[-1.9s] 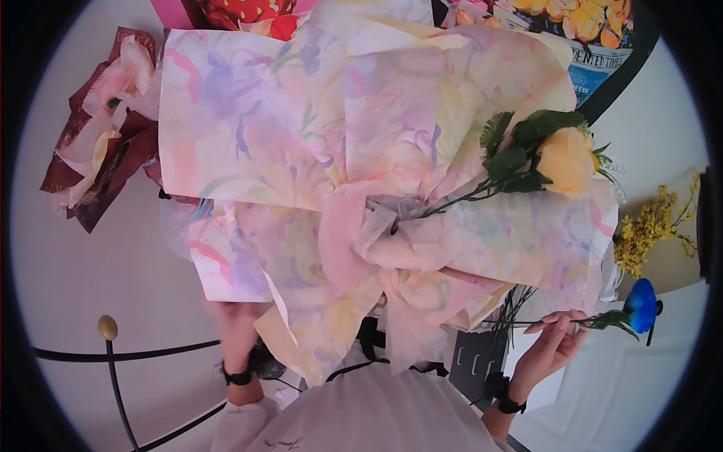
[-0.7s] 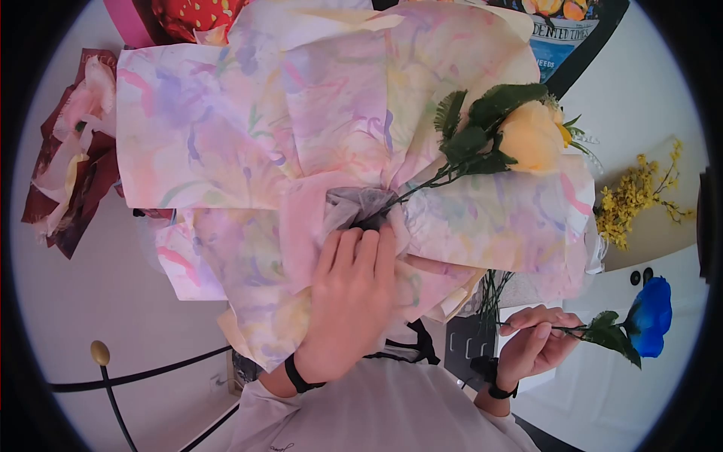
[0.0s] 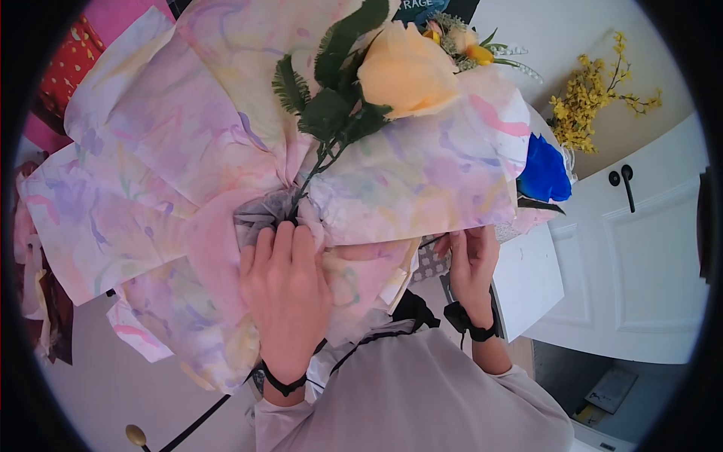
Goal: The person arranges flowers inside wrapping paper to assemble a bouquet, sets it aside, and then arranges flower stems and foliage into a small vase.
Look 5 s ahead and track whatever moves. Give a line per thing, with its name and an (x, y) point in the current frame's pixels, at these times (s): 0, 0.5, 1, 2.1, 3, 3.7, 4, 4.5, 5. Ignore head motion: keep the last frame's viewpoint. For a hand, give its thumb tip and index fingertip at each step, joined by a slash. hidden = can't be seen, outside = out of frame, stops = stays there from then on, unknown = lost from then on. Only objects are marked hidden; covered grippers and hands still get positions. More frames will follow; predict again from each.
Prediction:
blue artificial rose: (540, 175) (566, 194) (555, 209) (299, 8) (275, 52) (351, 204) (351, 244) (355, 137) hidden
pastel bouquet wrapping paper with pink bow: (265, 181) (264, 184) (263, 190) (246, 187) (242, 188) (242, 185) (240, 187) (239, 190) (240, 204)
left hand: (311, 253)/(303, 252) (314, 268)/(304, 232) (307, 267)/(300, 236) (312, 261)/(300, 249) (313, 255)/(297, 250) (319, 262)/(300, 243) (318, 267)/(300, 253) (315, 258)/(296, 244) (342, 292)/(298, 257)
right hand: (454, 229)/(454, 214) (474, 231)/(477, 224) (458, 234)/(452, 236) (279, 209)/(272, 217) (267, 196)/(273, 215) (319, 273)/(304, 257) (339, 291)/(325, 275) (297, 258)/(283, 245) (605, 357)/(574, 350)

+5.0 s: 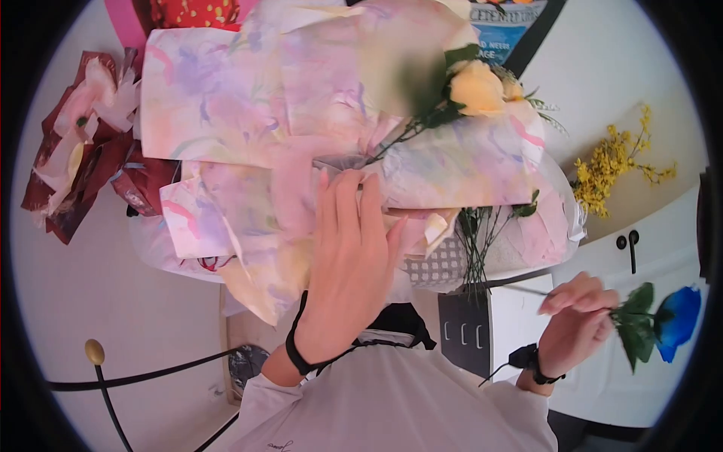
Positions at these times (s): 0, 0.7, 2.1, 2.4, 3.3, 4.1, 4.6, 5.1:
blue artificial rose: (667, 320) (397, 353) (395, 305) (401, 311) (403, 312) (421, 320) (427, 330) (656, 231)
pastel bouquet wrapping paper with pink bow: (328, 147) (329, 164) stops
left hand: (394, 229)/(376, 183) (412, 364)/(419, 332) (417, 302)/(409, 276) (411, 290)/(403, 279) (419, 302)/(410, 283) (429, 304)/(419, 290) (433, 318)/(424, 299) (425, 365)/(412, 305)
right hand: (602, 311)/(574, 308) (404, 354)/(394, 337) (420, 324)/(418, 312) (422, 332)/(422, 320) (427, 336)/(425, 303) (444, 332)/(445, 304) (438, 352)/(436, 324) (665, 266)/(665, 205)

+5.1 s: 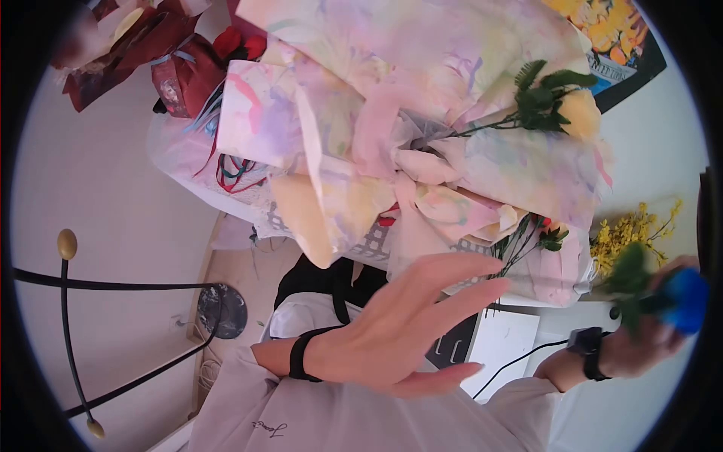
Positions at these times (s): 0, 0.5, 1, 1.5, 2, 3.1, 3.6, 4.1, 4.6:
blue artificial rose: (672, 297) (586, 28) (543, 57) stops
peach artificial rose: (567, 114) (567, 114) (567, 114) (569, 108) (690, 168) (442, 331) (416, 333) (415, 337) (434, 339)
left hand: (472, 357)/(501, 285) (426, 282)/(442, 250) (468, 229)/(488, 175) (499, 169)/(497, 111) (499, 174)/(485, 107) (449, 341)/(454, 312) (458, 313)/(440, 309) (462, 334)/(452, 315) (451, 334)/(454, 317)
right hand: (676, 324)/(686, 277) (602, 46)/(600, 15) (579, 58)/(577, 24) (577, 122)/(588, 123) unknown

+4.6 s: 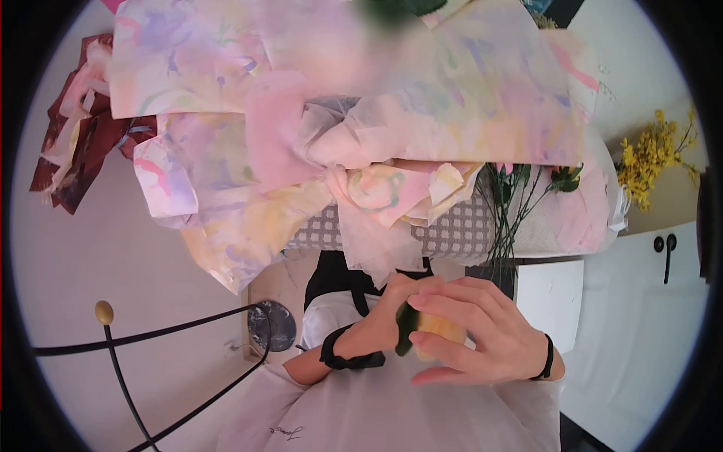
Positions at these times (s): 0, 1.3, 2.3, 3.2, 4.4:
peach artificial rose: (433, 329) outside (498, 31) (494, 35) (494, 35)
left hand: (442, 324)/(444, 303) (373, 161)/(359, 155) (391, 155)/(383, 100) (442, 356)/(466, 351) (452, 313)/(477, 278)
right hand: (430, 360)/(424, 337) outside (497, 57)/outside (530, 222)/(532, 211) (515, 288)/(516, 276)

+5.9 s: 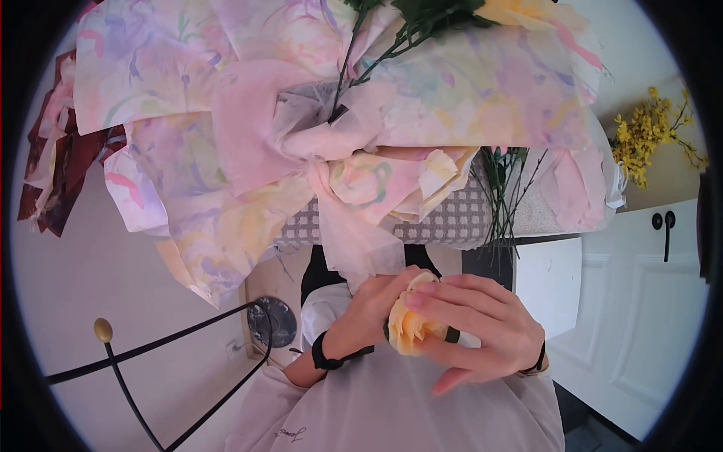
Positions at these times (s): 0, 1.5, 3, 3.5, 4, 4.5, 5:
peach artificial rose: (410, 321) (393, 311) (412, 351) (398, 345) (395, 341) (425, 307) hidden
left hand: (422, 316)/(426, 271) (427, 312)/(416, 268) (421, 327)/(419, 300) (422, 328)/(417, 295) (423, 343)/(425, 314) (423, 387)/(420, 295) (365, 295)/(286, 221)
right hand: (435, 382)/(434, 341) (427, 347)/(430, 331) (449, 332)/(448, 310) (439, 329)/(435, 322) (457, 327)/(463, 330) (412, 356)/(404, 362) (237, 2)/(251, 0)

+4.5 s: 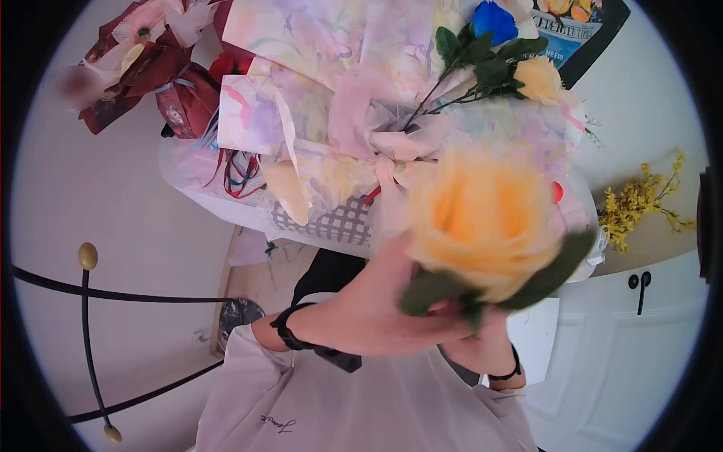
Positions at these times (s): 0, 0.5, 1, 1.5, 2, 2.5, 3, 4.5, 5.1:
peach artificial rose: (480, 232) outside (469, 19) (456, 21) (428, 5) stops
red artificial rose: (557, 193) (557, 193) (557, 193) (557, 193) (557, 193) (554, 191) (652, 227) (416, 296) (420, 286)
left hand: (456, 326)/(476, 227) (423, 244)/(402, 166) (434, 171)/(398, 92) (442, 156)/(407, 86) (436, 276)/(462, 232) (429, 325)/(443, 315) (444, 309)/(465, 297) (412, 325)/(422, 294) (419, 310)/(425, 295)
right hand: (437, 317)/(439, 311) (441, 44)/(443, 46) (402, 96)/(398, 111) (427, 103)/(420, 116) (560, 248)/(553, 243) (521, 230)/(522, 224) (570, 245)/(583, 243) (425, 332)/(433, 297) (430, 303)/(450, 286)

